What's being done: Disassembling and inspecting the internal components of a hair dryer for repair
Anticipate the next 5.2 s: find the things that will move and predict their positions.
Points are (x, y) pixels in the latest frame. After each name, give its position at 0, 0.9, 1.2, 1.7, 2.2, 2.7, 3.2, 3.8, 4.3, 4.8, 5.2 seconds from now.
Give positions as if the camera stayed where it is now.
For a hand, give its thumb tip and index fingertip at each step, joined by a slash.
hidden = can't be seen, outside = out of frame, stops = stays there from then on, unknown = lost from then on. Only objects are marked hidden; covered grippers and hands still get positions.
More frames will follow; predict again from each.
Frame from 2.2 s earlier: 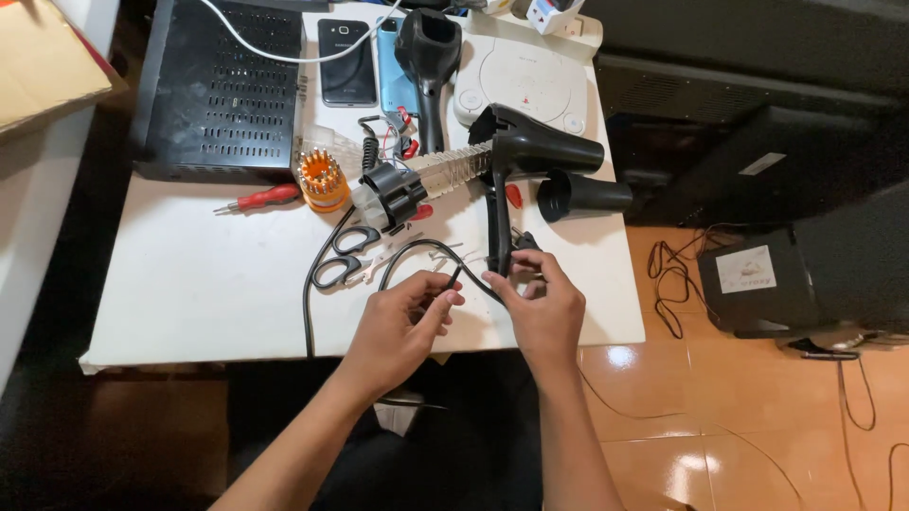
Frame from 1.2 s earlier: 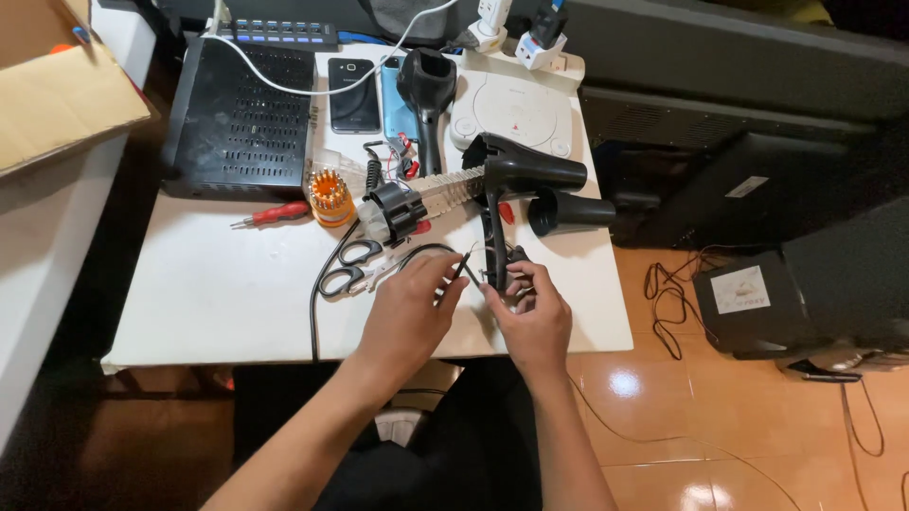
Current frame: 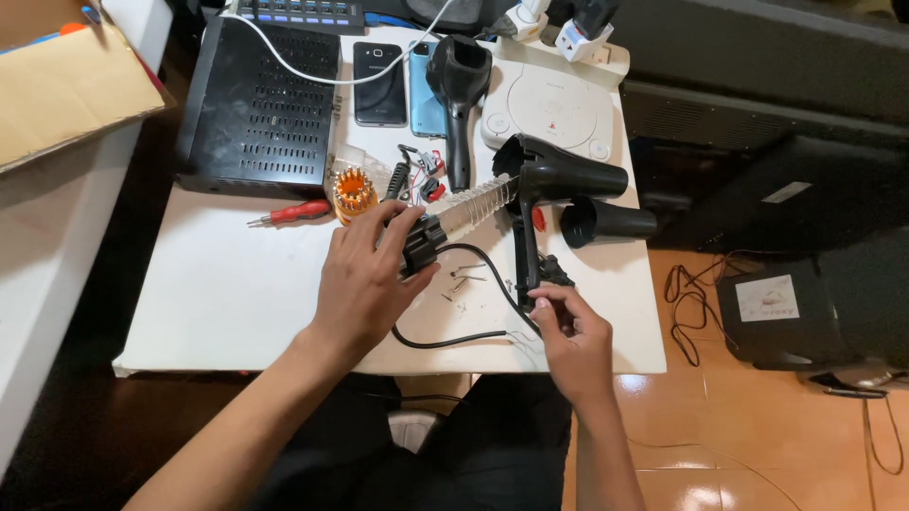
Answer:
hair dryer heating element and motor assembly: (445, 226) (428, 216) stops
black two-pin plug: (554, 271) (554, 271) (554, 271) (554, 271) (554, 271) (554, 271) (571, 269) (529, 277) (560, 279) (542, 263) (542, 263)
left hand: (428, 266)/(420, 206) (480, 313)/(494, 308) (452, 291)/(469, 289) (468, 306)/(480, 275) (441, 289)/(452, 290) (467, 286)/(485, 274) (476, 286)/(484, 276) (469, 292)/(478, 286) (460, 288)/(468, 283) (461, 290)/(465, 282) (470, 290)/(475, 282)
right hand: (541, 304)/(529, 297) (496, 297)/(502, 291) (473, 289)/(483, 285) (485, 296)/(486, 295) (486, 298)/(486, 299) (566, 289)/(589, 273) (578, 277)/(586, 260) (540, 281)/(555, 276) (560, 271)/(572, 276) (470, 300)/(474, 273) (478, 286)/(476, 286)

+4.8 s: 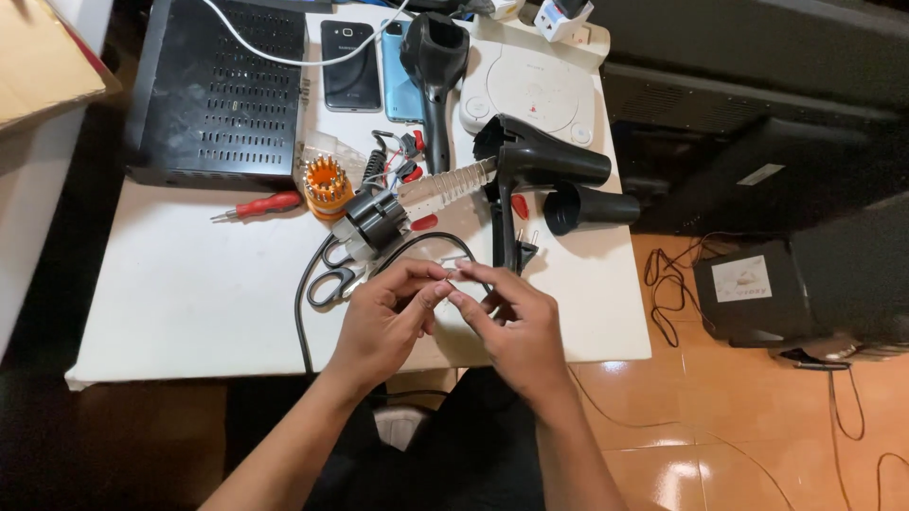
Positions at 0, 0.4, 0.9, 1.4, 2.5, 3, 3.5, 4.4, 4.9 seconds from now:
hair dryer heating element and motor assembly: (406, 206) (406, 206) (406, 206) (406, 206) (396, 220) (404, 215) (406, 215) (404, 221) (394, 225)
left hand: (444, 285)/(448, 277) (453, 285)/(458, 276) (456, 275)/(459, 270) (464, 293)/(468, 281) (380, 264)/(344, 211) (387, 263)/(355, 207) (389, 268)/(360, 209) (385, 277)/(361, 225) (381, 279)/(331, 234)
right hand: (453, 295)/(457, 267) (462, 280)/(459, 281) (506, 272)/(503, 270) (488, 276)/(509, 267) (435, 287)/(438, 281) unknown

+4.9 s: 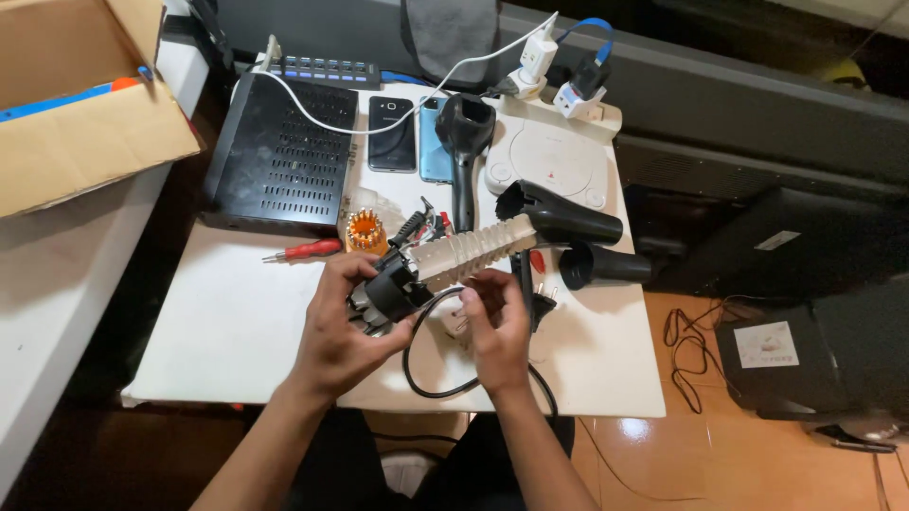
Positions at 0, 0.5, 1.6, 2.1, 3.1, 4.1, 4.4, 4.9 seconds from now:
hair dryer heating element and motor assembly: (423, 270) (452, 287) (383, 257) (382, 194) (387, 204) (410, 221) stops
black power cord: (409, 362) (409, 362) (409, 362) (435, 280) (453, 282) (453, 286) stops
left hand: (411, 317)/(371, 275) (419, 320)/(405, 285) (348, 309)/(339, 266) (312, 239)/(356, 227) (362, 260)/(388, 246) (390, 283)/(401, 260) stops
right hand: (470, 293)/(481, 276) (470, 286)/(489, 246) (507, 381)/(508, 352) (508, 344)/(513, 336) (525, 349)/(527, 345) (538, 344)/(538, 339) (548, 341)/(550, 337) (570, 343)/(571, 339)

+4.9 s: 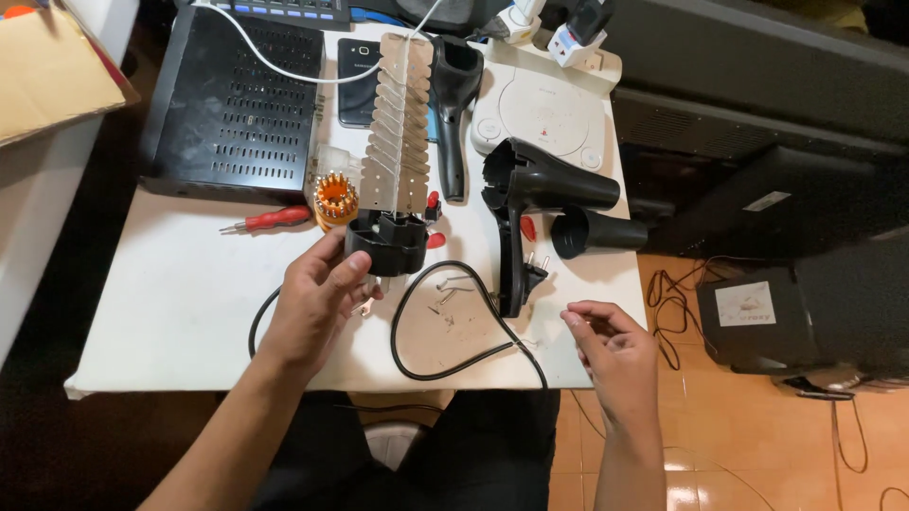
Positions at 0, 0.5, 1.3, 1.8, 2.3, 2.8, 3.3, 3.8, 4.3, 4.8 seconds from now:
hair dryer heating element and motor assembly: (391, 187) (392, 187) (400, 197) (414, 201) (440, 194) (436, 203) (439, 210) stops
black power cord: (438, 265) (437, 265) (436, 270) (429, 331) (443, 265) (439, 270) (434, 274) (441, 273) stops
black two-pin plug: (534, 275) (534, 275) (534, 275) (534, 275) (534, 275) (534, 275) (534, 275) (551, 299) (550, 283) (548, 286)
left hand: (367, 258)/(379, 235) (365, 257)/(378, 234) (365, 254)/(387, 240) (374, 263)/(386, 242) (425, 252)/(387, 211) (428, 265)/(388, 210) (473, 324)/(478, 320) (472, 325)/(485, 313) (450, 309)/(466, 306) (404, 290)/(431, 283)
right hand: (563, 319)/(563, 314) (525, 355)/(525, 354) (542, 282)/(529, 283) (508, 306)/(511, 297) (518, 331)/(517, 331) (518, 328)/(519, 323) (534, 316)/(534, 303) (540, 311)/(551, 286) (559, 303)/(572, 284) (459, 303)/(451, 290)

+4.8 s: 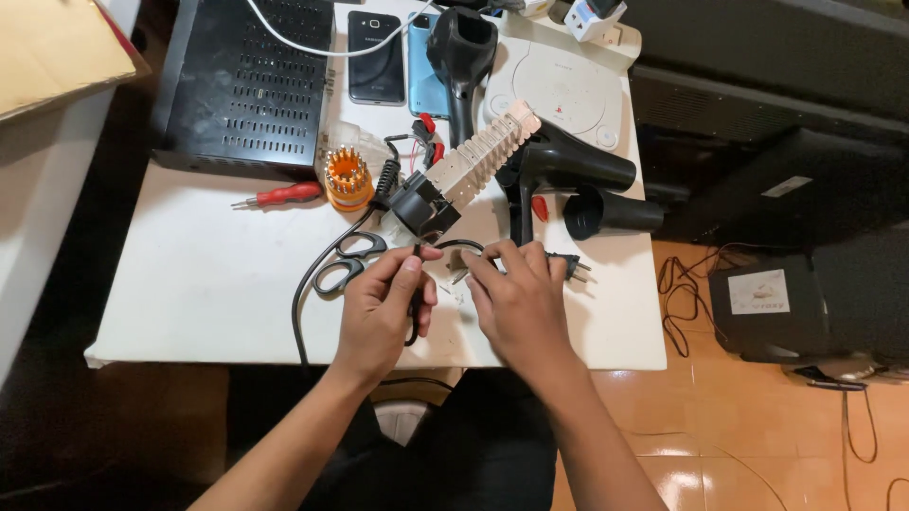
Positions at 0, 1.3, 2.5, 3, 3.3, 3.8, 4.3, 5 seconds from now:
left hand: (414, 262)/(441, 256) (440, 266)/(450, 241) (440, 276)/(443, 264) (411, 262)/(426, 252) (416, 265)/(431, 253) (415, 265)/(430, 253) (418, 265)/(433, 253) (430, 272)/(436, 259)
right hand: (469, 278)/(461, 264) (540, 291)/(535, 282) (557, 297)/(562, 291) (453, 292)/(464, 274) (457, 291)/(455, 287) (478, 285)/(475, 276) (457, 296)/(466, 296) (560, 282)/(564, 277)

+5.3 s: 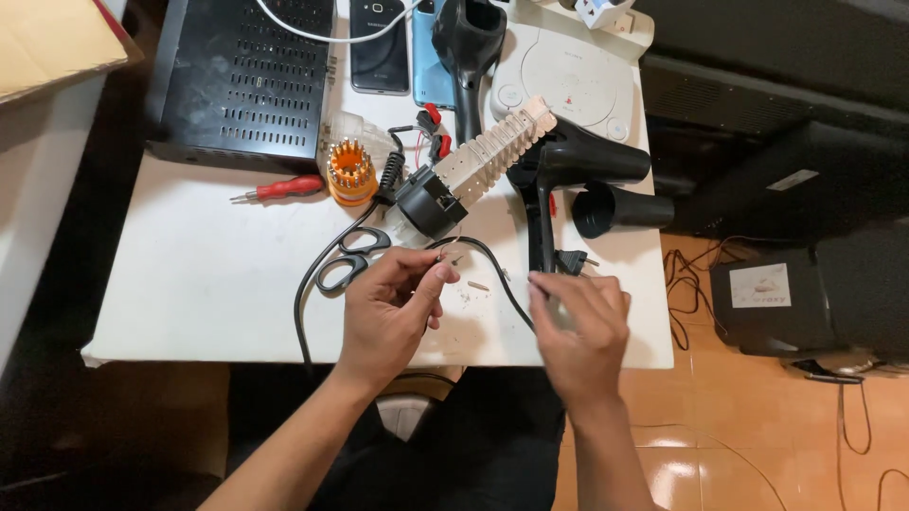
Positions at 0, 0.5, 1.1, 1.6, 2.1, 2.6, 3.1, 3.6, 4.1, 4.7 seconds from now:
black power cord: (459, 238) (455, 240) (448, 240) (449, 248) (449, 250) (438, 248) (442, 249) (446, 248) (444, 251) (444, 243)
black two-pin plug: (571, 261) (571, 261) (571, 261) (571, 261) (571, 261) (571, 261) (577, 264) (603, 312) (518, 301) (501, 310)
left hand: (443, 271)/(444, 257) (447, 273)/(448, 264) (487, 328)/(479, 308) (474, 315)/(466, 295) (485, 320)/(486, 302) (481, 292)/(482, 294) (473, 293)/(482, 284) (471, 293)/(478, 299) (476, 288)/(485, 279) (491, 295)/(497, 283)
right hand: (531, 287)/(527, 280) (499, 273)/(500, 270) (497, 318)/(503, 311) (588, 310)/(582, 314) (494, 314)/(500, 311) (508, 313)/(509, 314) (569, 278)/(583, 253) (609, 319)/(583, 306) (515, 309)/(519, 301) (507, 317)/(496, 319)

